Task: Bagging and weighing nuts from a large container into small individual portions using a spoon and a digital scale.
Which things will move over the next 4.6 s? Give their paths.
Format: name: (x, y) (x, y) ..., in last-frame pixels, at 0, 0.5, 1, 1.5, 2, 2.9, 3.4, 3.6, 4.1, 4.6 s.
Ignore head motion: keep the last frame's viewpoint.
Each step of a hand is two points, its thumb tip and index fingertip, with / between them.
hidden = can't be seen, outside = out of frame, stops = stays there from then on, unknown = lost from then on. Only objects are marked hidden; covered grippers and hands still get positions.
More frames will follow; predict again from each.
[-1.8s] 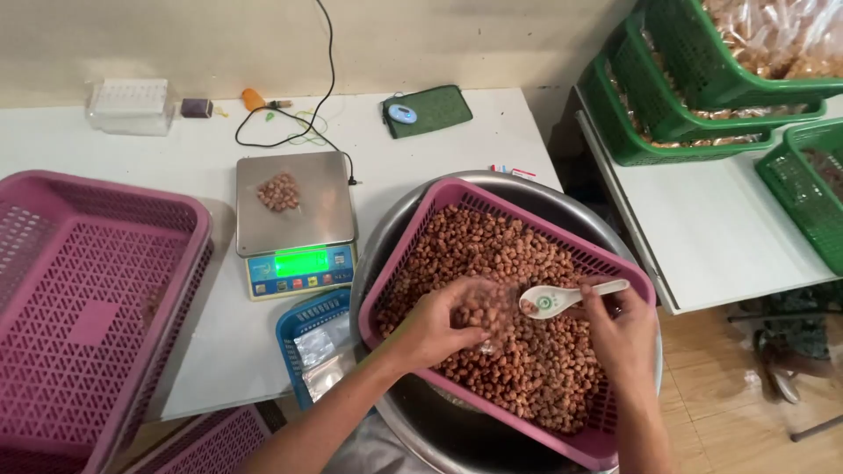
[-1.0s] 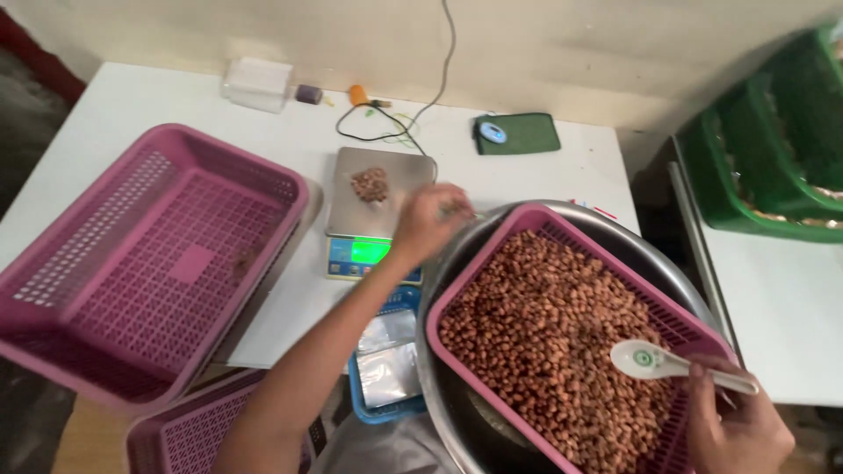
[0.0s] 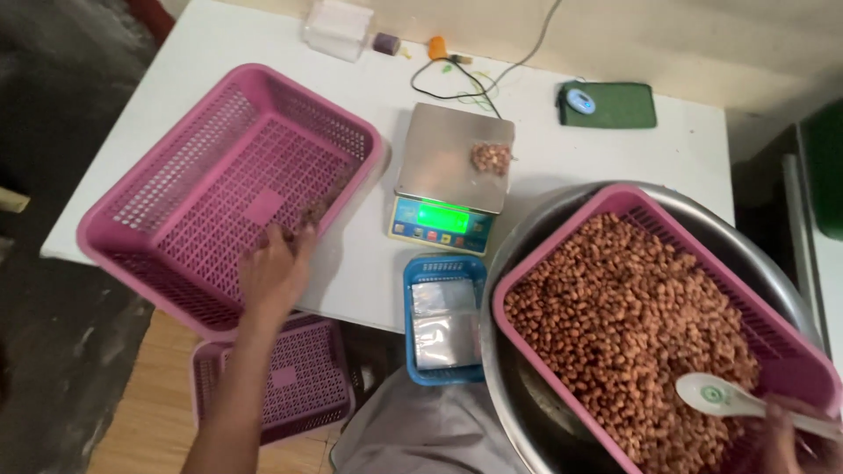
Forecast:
white ceramic spoon: (738, 402) (736, 379) (734, 381) (735, 349) (742, 340) (800, 360) (815, 363) (790, 384) (742, 389) (756, 405)
small clear bag of nuts: (490, 158) (490, 158) (490, 158) (490, 158) (490, 158) (490, 158) (490, 158) (490, 158) (496, 163) (344, 166)
small clear bag of nuts: hidden (453, 295) (545, 317) (623, 334) (648, 352) (649, 349) (665, 352) (592, 234) (443, 146) (443, 146)
left hand: (309, 228)/(287, 242) (455, 311)/(455, 310) (562, 323)/(566, 323) (649, 349)/(636, 335) (666, 361)/(671, 344) (654, 378)/(682, 339) (681, 350)/(685, 354) (605, 225)/(609, 227) (488, 173)/(493, 172) (353, 152)/(341, 165)
right hand: (775, 400)/(773, 399) (756, 382)/(754, 374) (740, 381)/(739, 373) (768, 353)/(764, 344) (765, 348)/(762, 339) outside outside (831, 386)/(827, 381) (780, 388)/(795, 390) (791, 403)/(798, 401)

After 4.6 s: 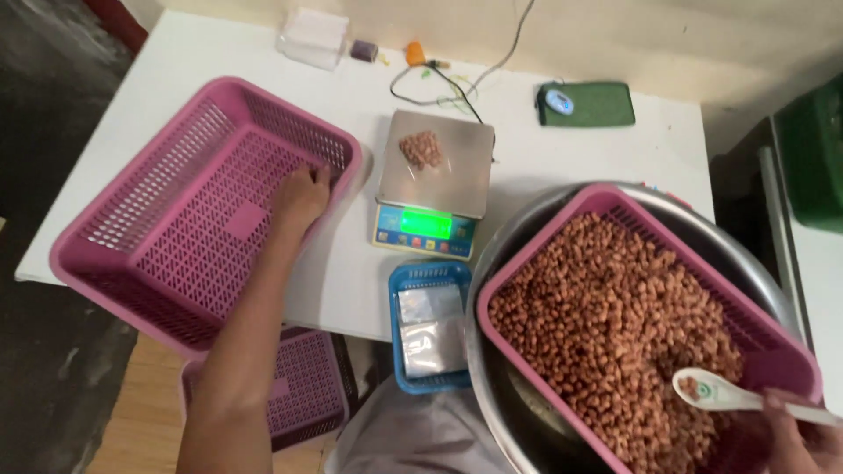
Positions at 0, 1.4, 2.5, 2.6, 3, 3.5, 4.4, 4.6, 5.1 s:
white ceramic spoon: (735, 398) (712, 349) (741, 354) (778, 355) (788, 354) (755, 374) (729, 403) (726, 402) (714, 382)
small clear bag of nuts: (420, 149) (420, 149) (420, 149) (420, 149) (420, 149) (422, 152) (244, 285) (256, 302) (256, 302)
small clear bag of nuts: hidden (594, 327) (620, 341) (632, 346) (645, 346) (472, 171) stops
left hand: (327, 164)/(317, 178) (609, 340)/(603, 327) (625, 368)/(642, 331) (626, 372)/(645, 337) (654, 346)/(654, 351) (456, 203)/(474, 172) (263, 272)/(247, 285) (406, 319)/(412, 297) (425, 296)/(440, 299)
right hand: (768, 395)/(775, 392) (742, 351)/(735, 344) (780, 366)/(778, 357) (828, 367)/(826, 359) (840, 359)/(837, 352) (791, 374)/(793, 373) (771, 407)/(768, 398) (760, 398)/(762, 396) (734, 381)/(739, 380)

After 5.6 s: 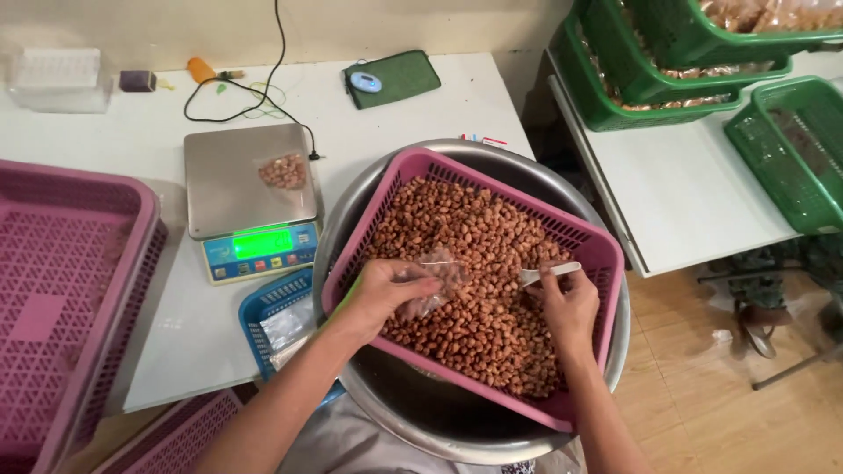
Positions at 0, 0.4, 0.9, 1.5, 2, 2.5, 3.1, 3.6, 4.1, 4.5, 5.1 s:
white ceramic spoon: (545, 273) (534, 253) (535, 243) (554, 279) (541, 265) (421, 261) (427, 267) (432, 285) (555, 281) (578, 263) (544, 266)
small clear bag of nuts: (283, 172) (283, 172) (283, 172) (283, 172) (280, 170) (401, 293) (408, 294) (413, 298) (68, 321) (77, 325) (77, 325)
small clear bag of nuts: (432, 280) (451, 282) (477, 275) (252, 162) (231, 168) stops
small clear bag of nuts: hidden hidden hidden hidden hidden hidden hidden hidden hidden (309, 316) (315, 286)
left hand: (437, 283)/(435, 283) (457, 286)/(453, 269) (478, 303)/(487, 262) (268, 154)/(267, 146) (264, 168)/(270, 160) (411, 317)/(404, 247) (408, 315)/(406, 246) (415, 328)/(407, 270) (51, 307)/(44, 315) (323, 350)/(309, 318) (315, 293)/(317, 267)
right hand: (545, 267)/(543, 263) (554, 241)/(553, 238) (548, 245)/(542, 240) (572, 277)/(579, 264) (555, 268)/(554, 249) (416, 292)/(406, 282) (417, 299)/(410, 282) (422, 308)/(414, 287) (525, 274)/(522, 263) (592, 257)/(607, 258) (527, 273)/(532, 267)

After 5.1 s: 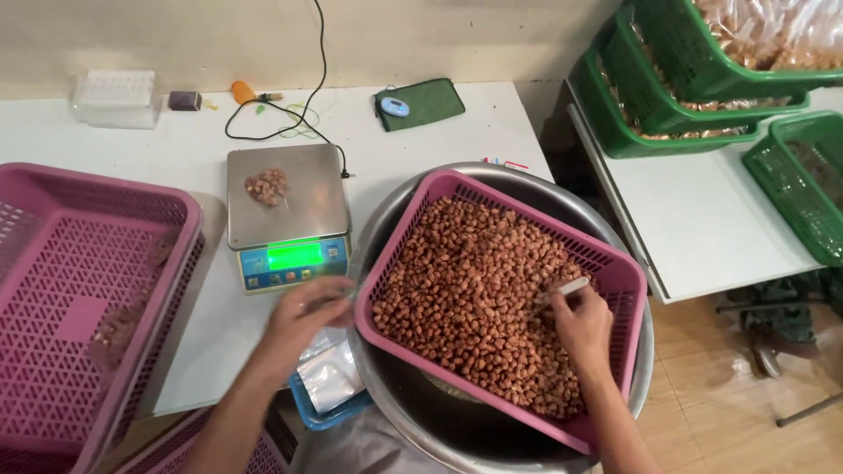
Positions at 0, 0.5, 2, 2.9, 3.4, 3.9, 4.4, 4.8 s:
white ceramic spoon: (564, 290) (569, 269) (576, 292) (561, 270) (563, 269) (574, 295) (582, 314) (559, 295)
small clear bag of nuts: (267, 187) (267, 187) (265, 182) (485, 312) (453, 320) (51, 428) (87, 407) (87, 407)
small clear bag of nuts: (345, 300) (478, 298) (315, 178) stops
small clear bag of nuts: hidden hidden hidden hidden hidden hidden (339, 332) (351, 307)
left hand: (345, 307)/(348, 283) (481, 308)/(479, 295) (295, 218)/(305, 180) (478, 347)/(485, 281) (448, 325)/(448, 317) (88, 414)/(81, 413) (335, 349)/(330, 348) (345, 318)/(351, 306)
right hand: (548, 296)/(552, 290) (583, 260)/(583, 254) (592, 285)/(598, 280) (579, 267)/(581, 258) (578, 264)/(583, 258) unknown

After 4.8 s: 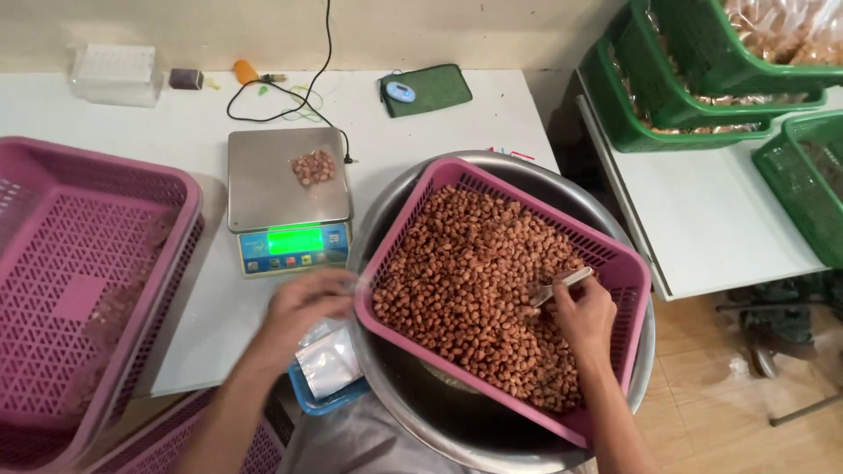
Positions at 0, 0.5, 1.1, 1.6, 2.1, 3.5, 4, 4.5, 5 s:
white ceramic spoon: (558, 286) (556, 269) (564, 252) (575, 268) (579, 289) (567, 286) (574, 264) (549, 258) (561, 246)
small clear bag of nuts: (314, 169) (314, 169) (314, 169) (314, 169) (308, 164) (142, 229) stops
small clear bag of nuts: (348, 292) (466, 285) (499, 285) (407, 225) (265, 168) stops
small clear bag of nuts: hidden hidden hidden hidden hidden (317, 285) (485, 284) (499, 294) (509, 279)
left hand: (341, 302)/(348, 291) (467, 293)/(464, 288) (497, 309)/(505, 280) (404, 223)/(406, 220) (302, 181)/(310, 171) (304, 287)/(319, 276) (479, 299)/(476, 294) (500, 313)/(508, 285) (505, 303)/(511, 261)
right hand: (552, 288)/(557, 287) (565, 263)/(567, 256) (579, 252)/(578, 247) (591, 259)/(590, 253) (595, 278)/(602, 272) (556, 287)/(557, 283) (589, 254)/(591, 250) (565, 260)/(563, 253) (581, 246)/(578, 241)

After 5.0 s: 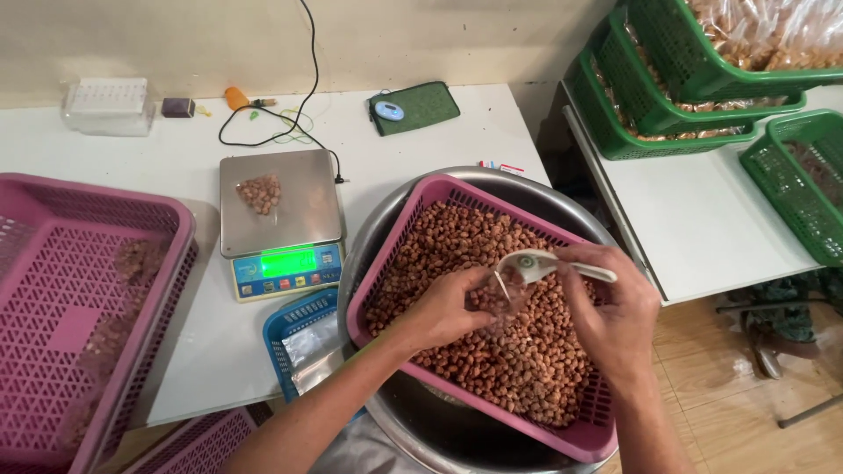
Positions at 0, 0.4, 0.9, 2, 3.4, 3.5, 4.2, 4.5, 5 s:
white ceramic spoon: (548, 265) (589, 257) (564, 298) (490, 283) (554, 305) (564, 294) (569, 297) (547, 297) (527, 268)
small clear bag of nuts: (259, 194) (259, 194) (258, 189) (278, 255) (107, 309) stops
small clear bag of nuts: (501, 298) (503, 303) (312, 197) (304, 197) stops
small clear bag of nuts: hidden hidden hidden hidden hidden hidden (344, 309) (422, 303) (481, 302)
left hand: (497, 322)/(502, 278) (500, 302)/(504, 297) (317, 206)/(318, 191) (258, 244)/(270, 240) (236, 305)/(226, 284) (294, 334)/(289, 307) (338, 318)/(344, 308) (431, 312)/(431, 311) (487, 321)/(481, 301)
right hand: (568, 264)/(564, 259) (610, 256)/(614, 248) (581, 298)/(585, 289) (497, 281)/(483, 266) (567, 294)/(567, 285) (576, 290)/(578, 285) (572, 293)/(568, 290) (539, 298)/(538, 294) (540, 272)/(539, 262)

